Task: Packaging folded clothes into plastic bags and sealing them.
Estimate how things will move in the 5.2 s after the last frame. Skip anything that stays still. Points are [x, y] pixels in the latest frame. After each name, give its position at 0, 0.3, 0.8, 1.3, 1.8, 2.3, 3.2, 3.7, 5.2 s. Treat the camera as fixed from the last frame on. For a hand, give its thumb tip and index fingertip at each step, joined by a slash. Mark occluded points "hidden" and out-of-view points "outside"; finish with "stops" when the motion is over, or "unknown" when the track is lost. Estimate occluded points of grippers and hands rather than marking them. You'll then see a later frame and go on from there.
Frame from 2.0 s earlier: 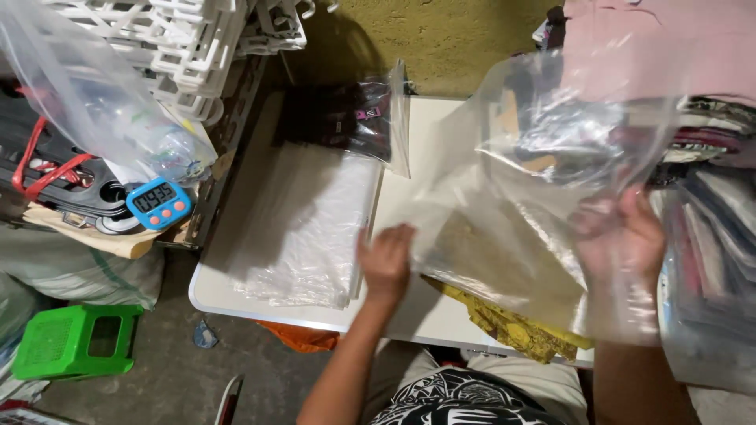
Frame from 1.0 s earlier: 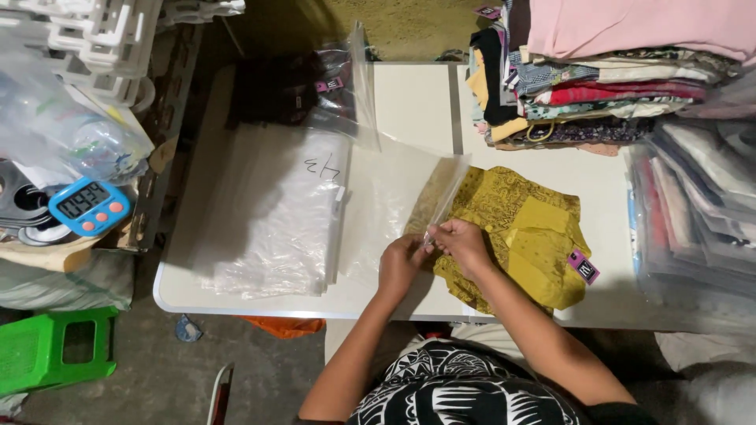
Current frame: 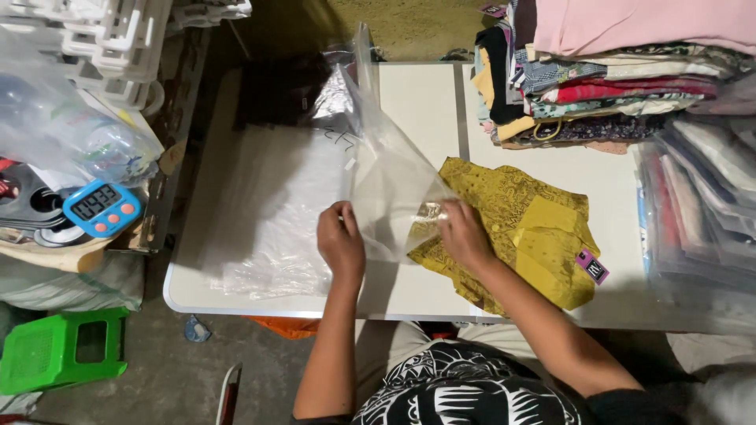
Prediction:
clear plastic bag marked 43: [384, 183] [370, 181] [392, 182] [401, 181] [406, 187] [415, 185] [411, 170] [451, 183] [442, 195]
folded mustard patterned shirt: [508, 236] [498, 236] [520, 242] [507, 246] [497, 246] [490, 245] [470, 242] [482, 263] [461, 216]
left hand: [351, 207]/[349, 208] [335, 207]/[334, 209] [390, 218]/[386, 217] [428, 229]/[428, 222] [448, 240]/[445, 235] [449, 258]/[451, 244] [413, 261]/[407, 245] [403, 267]/[405, 255] [336, 257]/[323, 233]
right hand: [439, 225]/[446, 206] [431, 209]/[451, 194] [462, 214]/[468, 181] [461, 269]/[442, 238] [444, 215]/[447, 192] [432, 240]/[416, 213] [393, 226]/[391, 192] [456, 228]/[503, 181] [383, 192]/[391, 167]

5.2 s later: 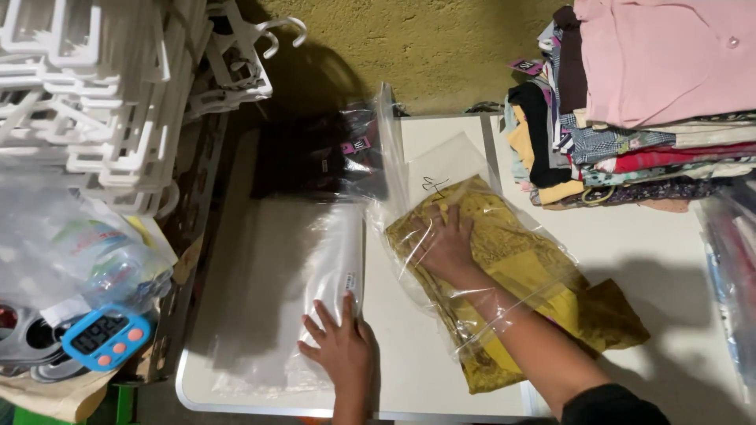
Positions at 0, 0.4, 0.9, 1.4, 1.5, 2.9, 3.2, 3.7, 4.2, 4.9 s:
clear plastic bag marked 43: [472, 248] [477, 245] [483, 252] [487, 270] [484, 267] [480, 258] [483, 265] [468, 250] [463, 241] [473, 243]
folded mustard patterned shirt: [496, 274] [502, 273] [506, 297] [505, 302] [498, 294] [478, 261] [476, 262] [466, 258] [455, 243] [458, 235]
left hand: [360, 321]/[345, 294] [437, 338]/[403, 302] [467, 371]/[464, 350] [461, 403]/[461, 368] [460, 403]/[462, 370] [453, 389]/[458, 365] [458, 385]/[458, 364] [500, 384]/[489, 355] [499, 348]/[461, 314] [475, 302]/[462, 288]
right hand: [408, 246]/[415, 218] [446, 253]/[455, 218] [506, 300]/[557, 249] [445, 296]/[453, 257] [440, 286]/[447, 249] [536, 299]/[548, 265] [543, 302]/[547, 275] [524, 280]/[531, 277] [505, 250]/[506, 246] [517, 248]/[502, 237]

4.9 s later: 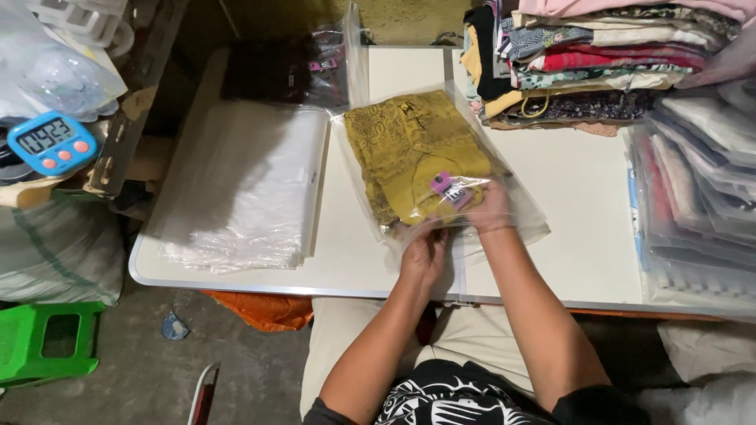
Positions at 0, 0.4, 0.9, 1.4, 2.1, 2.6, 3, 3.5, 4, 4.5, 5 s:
clear plastic bag marked 43: [437, 171] [435, 173] [438, 175] [437, 172] [433, 178] [437, 183] [430, 195] [428, 201] [427, 207] [424, 169] [428, 168]
folded mustard patterned shirt: [423, 159] [423, 159] [429, 166] [430, 164] [426, 163] [430, 169] [426, 176] [425, 182] [424, 185] [420, 156] [420, 156]
left hand: [434, 223]/[425, 214] [422, 224]/[402, 205] [417, 233]/[397, 226] [425, 246]/[390, 228] [424, 277]/[391, 255] [419, 301]/[412, 276] [416, 219]/[397, 192] [414, 172]/[384, 144] [405, 158]/[381, 129] [419, 258]/[396, 213] [411, 271]/[417, 237]
right hand: [478, 178]/[465, 169] [482, 186]/[477, 176] [481, 206]/[498, 178] [470, 208]/[498, 185] [415, 219]/[438, 182] [460, 276]/[472, 234] [457, 183]/[466, 155] [426, 155]/[440, 124] [419, 146]/[437, 114] [471, 249]/[475, 225] [490, 268]/[482, 248]

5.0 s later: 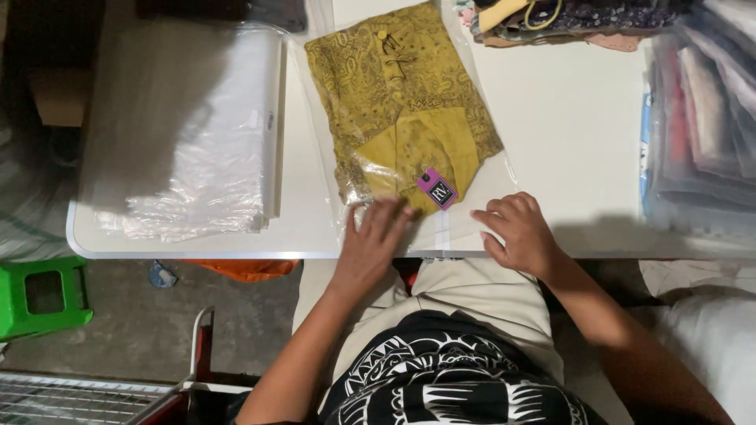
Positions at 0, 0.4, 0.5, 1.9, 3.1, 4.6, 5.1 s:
clear plastic bag marked 43: [408, 124] [402, 128] [402, 128] [389, 136] [394, 139] [397, 135] [397, 133]
left hand: [395, 245]/[400, 208] [394, 263]/[407, 242] [391, 263]/[406, 243] [471, 250]/[467, 226] [457, 237]/[462, 203] [460, 251]/[462, 221] [467, 254]/[463, 234]
right hand: [484, 236]/[474, 215] [504, 225]/[490, 208] [505, 224]/[491, 208] [500, 235]/[503, 218] [502, 209]/[510, 205] [511, 218]/[513, 216] [508, 223]/[501, 216]

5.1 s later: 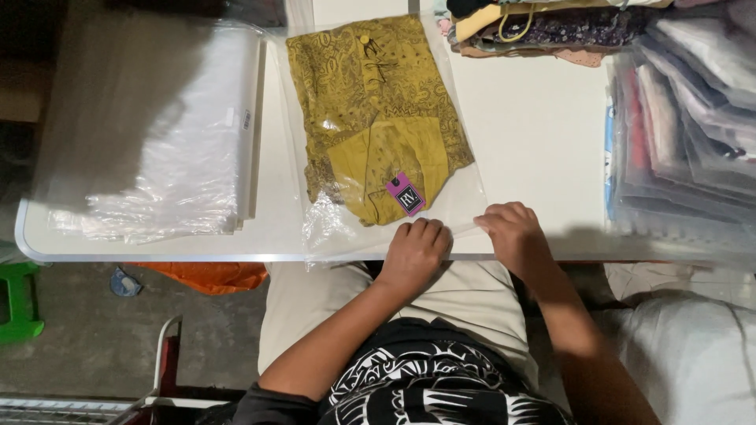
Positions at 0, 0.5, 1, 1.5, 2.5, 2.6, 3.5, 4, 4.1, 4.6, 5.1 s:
left hand: [445, 256]/[443, 237] [446, 217]/[441, 215] [467, 217]/[460, 217] [469, 217]/[462, 218] [454, 223]/[447, 222] [454, 222]/[447, 222] [436, 223]/[434, 221] [438, 221]/[435, 220] [439, 221]/[436, 220] [422, 224]/[421, 220] [429, 224]/[425, 224]
right hand: [485, 228]/[479, 221] [483, 213]/[481, 209] [480, 218]/[481, 211] [479, 220]/[480, 213] [468, 220]/[466, 221] [468, 219]/[466, 221] [461, 221]/[456, 219] [458, 219]/[455, 222] [457, 217]/[455, 221] [454, 221]/[452, 217] [447, 220]/[441, 221]

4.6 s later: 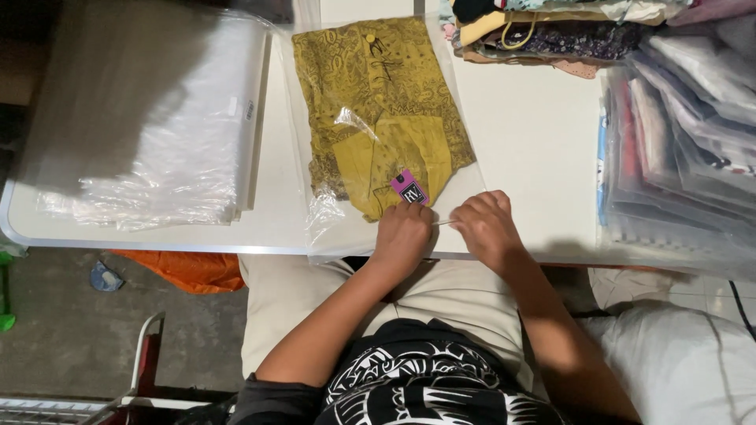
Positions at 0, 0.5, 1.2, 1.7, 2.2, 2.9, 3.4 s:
right hand: [456, 225]/[454, 221] [448, 224]/[443, 225] [440, 222]/[433, 222] [438, 223]/[435, 224] [442, 223]/[436, 224] [443, 220]/[437, 220] [429, 226]/[427, 229]

